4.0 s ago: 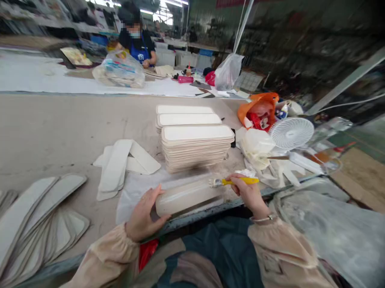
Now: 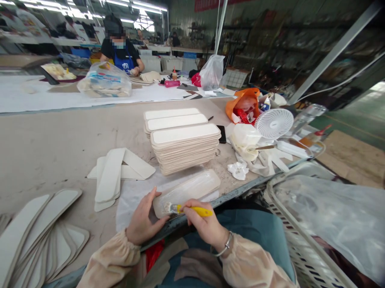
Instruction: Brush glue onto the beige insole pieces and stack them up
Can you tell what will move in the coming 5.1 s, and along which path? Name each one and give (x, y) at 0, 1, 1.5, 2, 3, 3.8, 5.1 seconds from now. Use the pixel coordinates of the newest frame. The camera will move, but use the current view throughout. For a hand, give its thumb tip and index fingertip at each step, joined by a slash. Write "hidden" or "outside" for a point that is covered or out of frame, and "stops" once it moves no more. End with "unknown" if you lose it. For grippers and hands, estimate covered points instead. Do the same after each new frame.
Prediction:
yellow-handled glue brush: (190, 210) (244, 194) (244, 194) (242, 195) (241, 190) (227, 176) (222, 172)
white insole liner strip: (110, 174) (110, 174) (109, 173) (110, 173) (167, 198) (191, 197) (191, 194)
left hand: (165, 214)/(155, 188) (129, 188)/(120, 179) (111, 186)/(100, 178) (110, 185)/(101, 179) (131, 218)/(135, 215) (158, 211)/(155, 198) (162, 206)/(155, 201)
right hand: (186, 208)/(181, 213) (240, 191)/(237, 188) (239, 192)/(235, 187) (237, 192)/(233, 188) (235, 197)/(237, 188) (215, 180)/(225, 175) (210, 180)/(217, 173)

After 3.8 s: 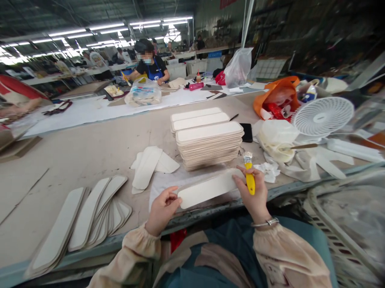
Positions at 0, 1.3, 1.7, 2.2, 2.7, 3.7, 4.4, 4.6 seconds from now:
yellow-handled glue brush: (249, 174) (244, 171) (246, 173) (245, 175) (259, 177) (294, 181) stops
beige insole piece: (209, 197) (209, 197) (209, 197) (210, 188) (218, 190) (247, 201) (250, 205) (248, 205)
white insole liner strip: (209, 188) (207, 188) (208, 188) (207, 188) (213, 188) (239, 199) (245, 203) (243, 204)
left hand: (181, 199)/(178, 189) (184, 196)/(179, 191) (184, 197)/(178, 191) (184, 197)/(179, 193) (188, 197)/(182, 193) (210, 210)/(208, 202) (221, 218)/(217, 217) (220, 220)/(216, 220)
right hand: (236, 178)/(247, 173) (232, 178)/(238, 172) (231, 178)/(241, 172) (234, 179)/(240, 174) (246, 181)/(255, 178) (277, 182)/(288, 180) stops

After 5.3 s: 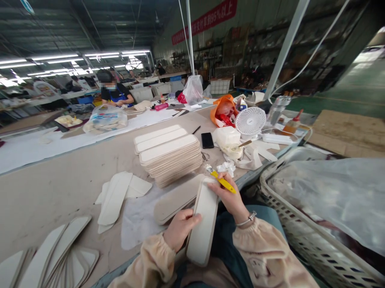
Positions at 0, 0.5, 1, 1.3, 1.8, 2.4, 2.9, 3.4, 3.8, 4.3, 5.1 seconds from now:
yellow-handled glue brush: (222, 180) (224, 179) (205, 133) (198, 134) (218, 179) (179, 195) (204, 184) (169, 208) (203, 182) (194, 181) (209, 178)
beige insole piece: (203, 222) (204, 218) (168, 154) (167, 148) (165, 150) stops
white insole liner strip: (203, 222) (204, 218) (168, 154) (168, 148) stops
left hand: (203, 215)/(205, 223) (201, 232)/(201, 233) (141, 161)/(140, 153) (141, 150)/(141, 144) (162, 226)/(153, 200) (165, 222)/(155, 198) stops
right hand: (212, 185)/(221, 180) (212, 178)/(221, 176) (194, 133)/(203, 133) (190, 133)/(196, 132) (214, 177)/(211, 175) (174, 190)/(177, 196) (198, 183)/(199, 183) (163, 206)/(163, 212) (196, 180)/(199, 184) (188, 177)/(191, 183) (203, 176)/(205, 177)

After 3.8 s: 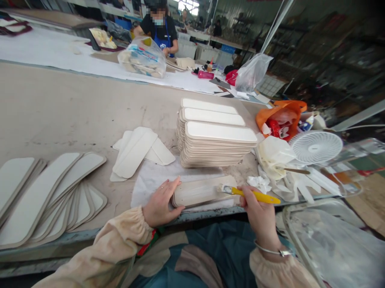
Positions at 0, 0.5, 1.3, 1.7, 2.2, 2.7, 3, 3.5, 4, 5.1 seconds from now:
yellow-handled glue brush: (250, 194) (233, 184) (256, 191) (204, 212) (252, 198) (235, 194) (227, 202) (206, 204) (218, 201) (215, 213)
right hand: (243, 187)/(238, 190) (230, 176)/(225, 181) (250, 186)/(247, 186) (200, 209)/(193, 210) (248, 195)/(244, 193) (231, 191)/(229, 189) (221, 197)/(218, 193) (207, 199)/(200, 203) (214, 194)/(210, 199) (211, 212)/(203, 206)

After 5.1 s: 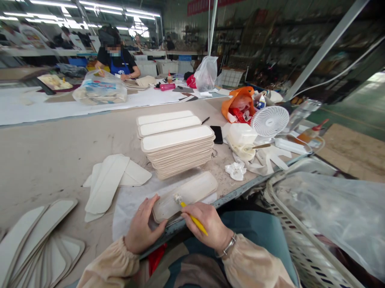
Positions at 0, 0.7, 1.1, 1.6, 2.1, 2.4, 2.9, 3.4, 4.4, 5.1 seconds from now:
yellow-handled glue brush: (191, 214) (242, 189) (243, 189) (239, 184) (229, 185) (233, 186) (227, 183) (224, 182) (221, 181) (220, 178)
white insole liner strip: (107, 184) (107, 184) (108, 177) (145, 204) (192, 204) (189, 196) (189, 197) (187, 195) stops
left hand: (163, 218)/(158, 196) (132, 200)/(127, 186) (111, 193)/(108, 195) (126, 219)/(129, 217) (170, 205)/(170, 212) (169, 196)/(169, 197) (150, 199)/(152, 199) (158, 210)/(156, 201) stops
right hand: (186, 216)/(179, 212) (236, 182)/(232, 181) (238, 183)/(235, 181) (234, 186)/(233, 180) (219, 191)/(225, 183) (220, 185)/(228, 182) (216, 182)/(224, 180) (213, 182)/(221, 179) (212, 183)/(217, 180) (212, 181)/(216, 177)

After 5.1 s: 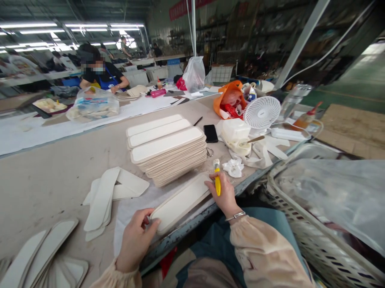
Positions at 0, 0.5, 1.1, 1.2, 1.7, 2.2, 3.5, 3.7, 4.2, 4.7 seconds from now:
yellow-handled glue brush: (217, 178) (231, 176) (262, 175) (262, 175) (262, 177) (259, 177) (253, 181) (252, 179) (253, 181) (247, 164)
beige insole piece: (181, 204) (193, 202) (233, 210) (237, 212) (248, 224) (247, 223) (239, 222) (235, 220) (229, 222) (193, 200)
white insole liner strip: (181, 202) (187, 199) (215, 206) (217, 207) (227, 218) (228, 215) (225, 214) (224, 212) (220, 216) (196, 193)
left hand: (157, 219)/(154, 213) (163, 213)/(159, 211) (193, 228)/(186, 221) (196, 230)/(190, 220) (212, 244)/(211, 232) (213, 248)/(216, 242) (223, 256)/(217, 245) (222, 258)/(214, 245) (217, 257)/(210, 247) (169, 224)/(170, 219)
right hand: (209, 182)/(213, 178) (218, 180)/(227, 174) (247, 176)/(257, 173) (249, 175)/(258, 174) (250, 176)/(257, 175) (245, 178)/(254, 177) (240, 182)/(250, 178) (240, 181)/(250, 176) (237, 179)/(247, 177) (233, 162)/(243, 160)

